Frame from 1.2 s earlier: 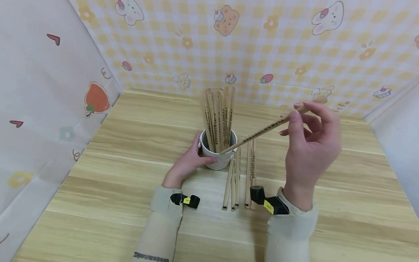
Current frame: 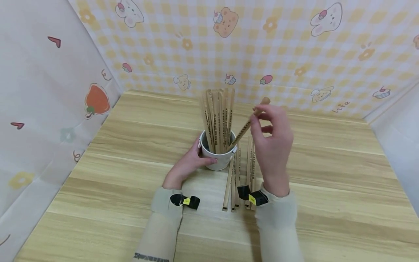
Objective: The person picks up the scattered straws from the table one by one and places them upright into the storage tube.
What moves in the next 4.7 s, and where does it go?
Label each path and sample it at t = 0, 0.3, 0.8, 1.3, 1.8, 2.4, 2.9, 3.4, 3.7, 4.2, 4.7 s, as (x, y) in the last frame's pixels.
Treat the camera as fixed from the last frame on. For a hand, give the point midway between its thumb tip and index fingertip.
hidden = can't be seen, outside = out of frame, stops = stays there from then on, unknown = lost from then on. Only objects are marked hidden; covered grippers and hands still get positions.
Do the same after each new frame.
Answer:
paper-wrapped straw: (246, 127) (237, 129) (231, 125) (228, 123) hidden hidden hidden hidden hidden hidden hidden
paper-wrapped straw: (253, 172) (253, 172) (253, 172) (253, 172) (253, 172) (253, 172) (253, 172) (251, 170) (252, 170) (253, 166) (258, 151)
right hand: (253, 111) (238, 118) (233, 113) (232, 116) (249, 117) (259, 131) (255, 140) (250, 143) (250, 144) (256, 140) (262, 128)

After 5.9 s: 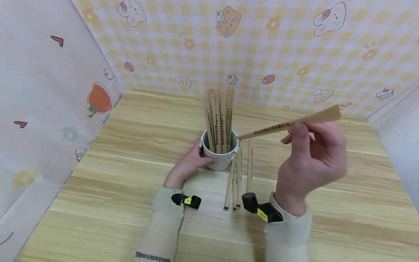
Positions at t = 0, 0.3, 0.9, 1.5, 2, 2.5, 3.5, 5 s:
paper-wrapped straw: (287, 126) (278, 122) (269, 120) (246, 126) (239, 128) (238, 126) (236, 123) (236, 123)
right hand: (303, 122) (292, 121) (281, 118) (254, 115) (242, 118) (240, 120) (246, 128) (237, 144)

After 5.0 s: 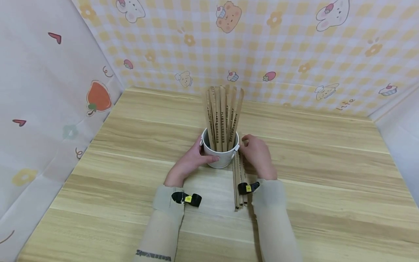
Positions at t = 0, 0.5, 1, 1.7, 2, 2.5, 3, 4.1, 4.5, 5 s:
paper-wrapped straw: (246, 169) (244, 168) (245, 167) (248, 147) (254, 130) (271, 111) (278, 107) (241, 119) (236, 120) (235, 120)
right hand: (238, 142) (239, 150) (243, 150) (250, 122) (258, 111) (274, 106) (277, 106) (242, 114) (235, 120) (234, 123)

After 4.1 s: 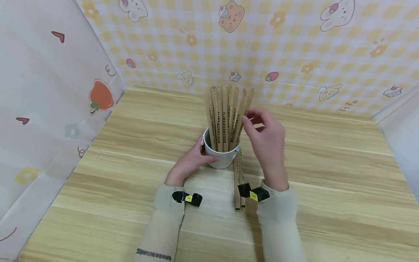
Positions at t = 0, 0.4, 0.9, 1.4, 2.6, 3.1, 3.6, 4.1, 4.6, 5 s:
paper-wrapped straw: (241, 175) (241, 175) (241, 175) (241, 175) (241, 175) (243, 174) (245, 173) (245, 168) (247, 165) (252, 150)
right hand: (244, 115) (237, 120) (235, 124) (244, 124) (239, 143) (238, 147) (238, 155) (243, 151) (246, 145) (251, 129)

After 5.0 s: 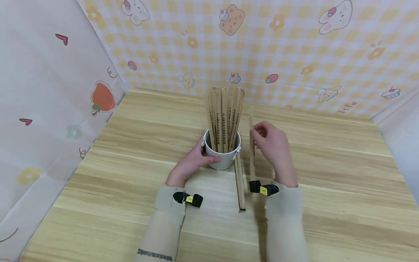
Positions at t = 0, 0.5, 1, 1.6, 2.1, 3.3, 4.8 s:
paper-wrapped straw: (252, 151) (263, 121) (277, 107) (269, 109) (255, 116) (241, 121) (241, 123)
right hand: (251, 130) (266, 111) (274, 108) (266, 110) (255, 112) (239, 120) (246, 133)

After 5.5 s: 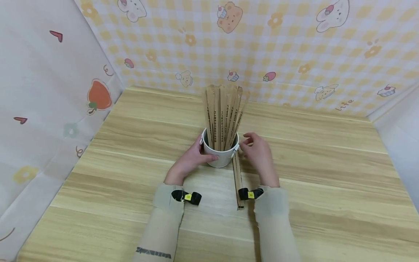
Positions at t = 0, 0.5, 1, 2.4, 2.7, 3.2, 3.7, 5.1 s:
paper-wrapped straw: (238, 178) (238, 178) (242, 176) (247, 176) (243, 175) (244, 164) (252, 135) (254, 113)
right hand: (240, 139) (237, 144) (238, 152) (239, 156) (240, 153) (247, 142) (259, 117) (255, 111)

